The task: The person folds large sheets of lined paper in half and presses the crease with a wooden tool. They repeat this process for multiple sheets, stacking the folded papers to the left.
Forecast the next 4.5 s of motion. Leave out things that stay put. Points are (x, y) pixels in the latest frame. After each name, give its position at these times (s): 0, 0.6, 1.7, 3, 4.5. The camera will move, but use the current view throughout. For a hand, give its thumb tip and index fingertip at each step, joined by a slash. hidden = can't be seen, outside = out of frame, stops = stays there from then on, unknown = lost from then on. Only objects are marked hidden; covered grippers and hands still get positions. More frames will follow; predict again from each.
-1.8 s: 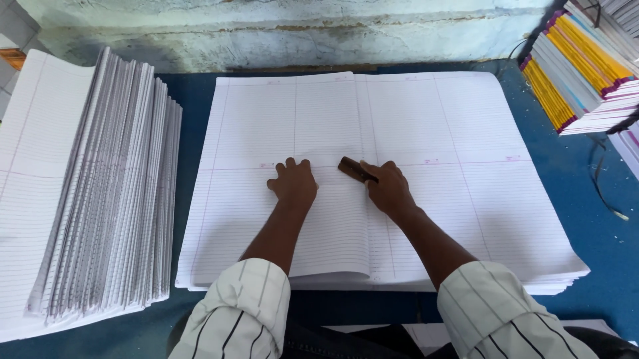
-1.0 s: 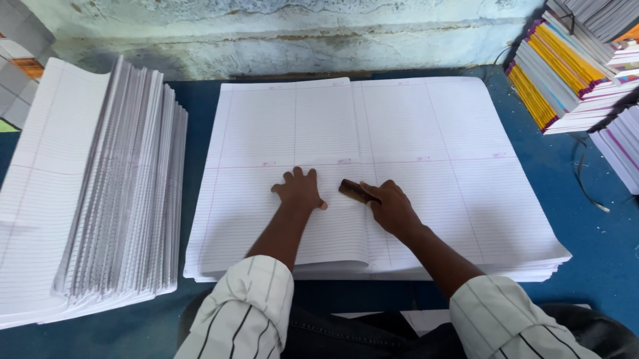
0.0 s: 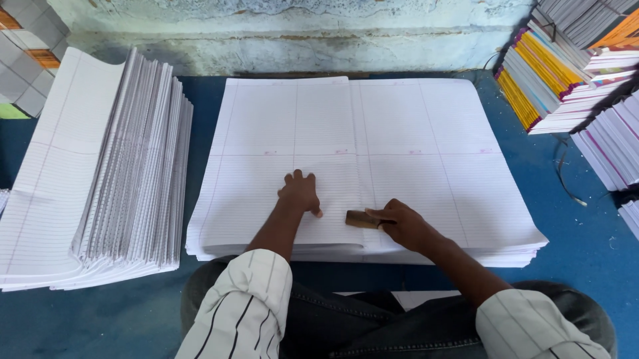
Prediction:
flat brown wooden creasing tool: (371, 220) (374, 234) (453, 170) (466, 179) (466, 179)
folded sheets of lined paper: (282, 157) (282, 156) (283, 156) (288, 155) (368, 157)
left hand: (322, 217)/(310, 179) (320, 217)/(310, 177) (318, 217)/(309, 176) (306, 185)/(294, 174) (294, 176)/(288, 172)
right hand: (383, 227)/(366, 211) (386, 235)/(367, 228) (460, 182)/(462, 165) (361, 164)/(369, 154) (406, 149)/(415, 145)

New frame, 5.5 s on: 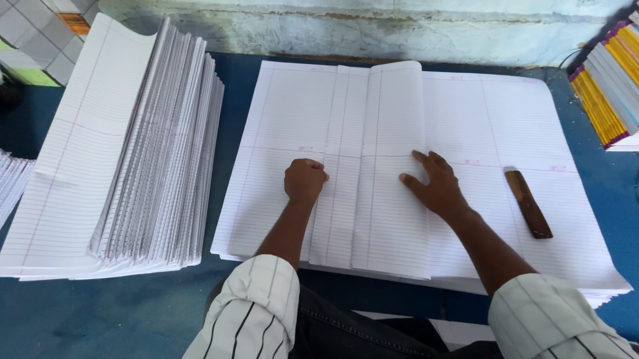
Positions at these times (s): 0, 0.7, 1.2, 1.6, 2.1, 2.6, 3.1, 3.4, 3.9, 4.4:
folded sheets of lined paper: (382, 160) (369, 158) stops
left hand: (326, 176)/(321, 171) (331, 175)/(321, 170) (330, 175)/(321, 171) (328, 176)/(322, 170) (326, 175)/(322, 170) (323, 174)/(322, 169) (323, 172)/(321, 172) (326, 170)/(321, 174) (321, 167)/(324, 150) (334, 165)/(333, 163)
right hand: (401, 178)/(417, 154) (365, 182)/(384, 154) (361, 184)/(381, 155) (364, 183)/(381, 157) (386, 167)/(395, 147) (383, 168)/(393, 147) (380, 172)/(392, 150) (379, 173)/(391, 150) (378, 174)/(390, 150) (411, 154)/(417, 140)

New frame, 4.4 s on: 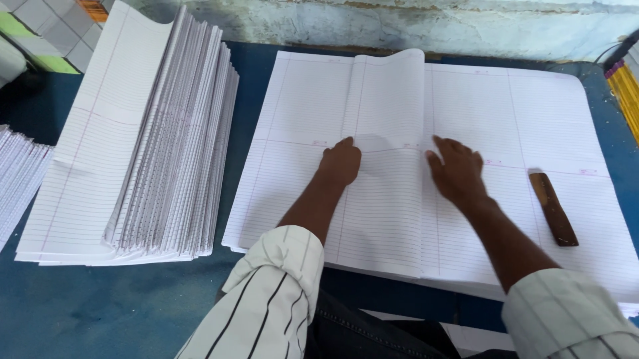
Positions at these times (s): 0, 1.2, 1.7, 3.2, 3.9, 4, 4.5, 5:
flat brown wooden creasing tool: (553, 208) (489, 171) (415, 163) (423, 112) (424, 77) (424, 75) (423, 64) (424, 75)
left hand: (349, 162)/(348, 160) (363, 187)/(354, 149) (363, 188)/(374, 144) (370, 178)/(365, 130) (363, 190)/(363, 130) (363, 191)/(363, 133) (366, 174)/(363, 135) (363, 183)/(364, 132)
right hand: (430, 153)/(437, 138) (490, 176)/(492, 171) (417, 171)/(405, 153) (424, 123)/(420, 107) (423, 89)/(426, 73) (424, 87)/(427, 70) (424, 77)/(430, 60) (424, 87)/(427, 72)

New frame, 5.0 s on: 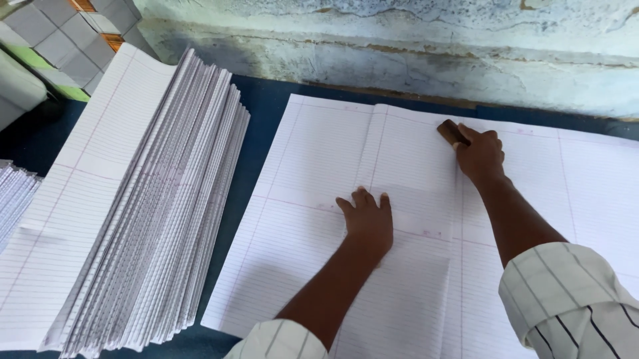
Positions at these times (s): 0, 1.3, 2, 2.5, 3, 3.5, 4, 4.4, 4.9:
flat brown wooden creasing tool: (456, 137) (453, 241) (461, 289) (464, 317) outside outside outside outside outside
folded sheets of lined paper: (405, 230) (401, 232) (403, 236) (405, 239) (404, 244) stops
left hand: (374, 257)/(380, 194) (372, 265)/(358, 219) (360, 296)/(369, 222) (362, 294)/(355, 223) (360, 290)/(346, 273) (361, 290)/(341, 274) (362, 290)/(341, 277) (362, 291)/(337, 274) (364, 293)/(336, 268)
right hand: (455, 145)/(459, 127) (442, 228)/(440, 204) (444, 259)/(441, 233) (445, 277)/(439, 250) (446, 309)/(437, 278) outside/(422, 334) outside outside (501, 354)/(483, 327)

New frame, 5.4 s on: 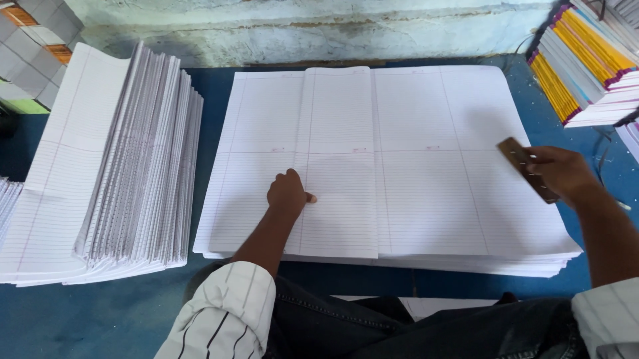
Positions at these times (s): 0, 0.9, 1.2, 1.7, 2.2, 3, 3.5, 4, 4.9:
flat brown wooden creasing tool: (528, 170) (575, 234) stops
folded sheets of lined paper: (337, 155) (336, 155) (336, 155) (336, 158) (344, 151) (380, 143) (373, 153) (358, 148) (111, 91)
left hand: (318, 201)/(294, 189) (313, 197)/(309, 183) (367, 197)/(347, 187) (375, 190)/(354, 167) (367, 152)/(363, 161) (351, 139)/(358, 147) (354, 179)/(337, 174) (331, 164)/(315, 148) (71, 114)/(53, 91)
right hand: (530, 168)/(527, 153) (584, 243)/(578, 223) (573, 206)/(574, 189) (544, 183)/(552, 169) (461, 166)/(466, 153) (414, 179)/(419, 193) (401, 200)/(412, 194) (375, 185)/(382, 172) (113, 151)/(121, 119)

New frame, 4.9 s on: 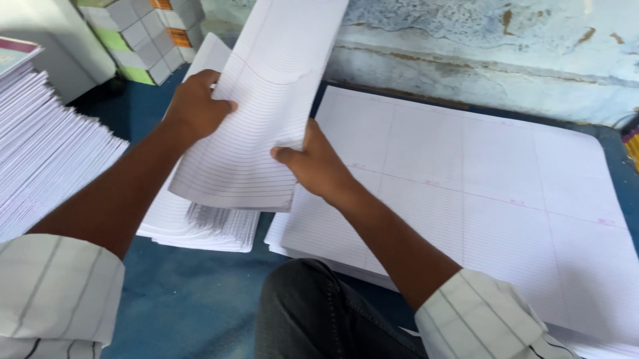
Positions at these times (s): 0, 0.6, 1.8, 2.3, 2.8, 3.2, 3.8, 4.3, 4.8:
folded sheets of lined paper: (268, 95) (184, 124) (196, 129) (196, 124) (196, 124) (196, 124) hidden hidden hidden
left hand: (232, 106)/(221, 85) (159, 142)/(142, 124) (174, 145)/(154, 126) (240, 140)/(248, 118) (377, 168)/(381, 154) (455, 242)/(460, 228) (541, 335)/(546, 313) (557, 341)/(561, 316) (559, 345)/(561, 315)
right hand: (274, 148)/(281, 122) (187, 173)/(210, 145) (188, 172)/(226, 152) (312, 169)/(325, 166) (437, 200)/(443, 207) (554, 253)/(558, 247) outside outside outside

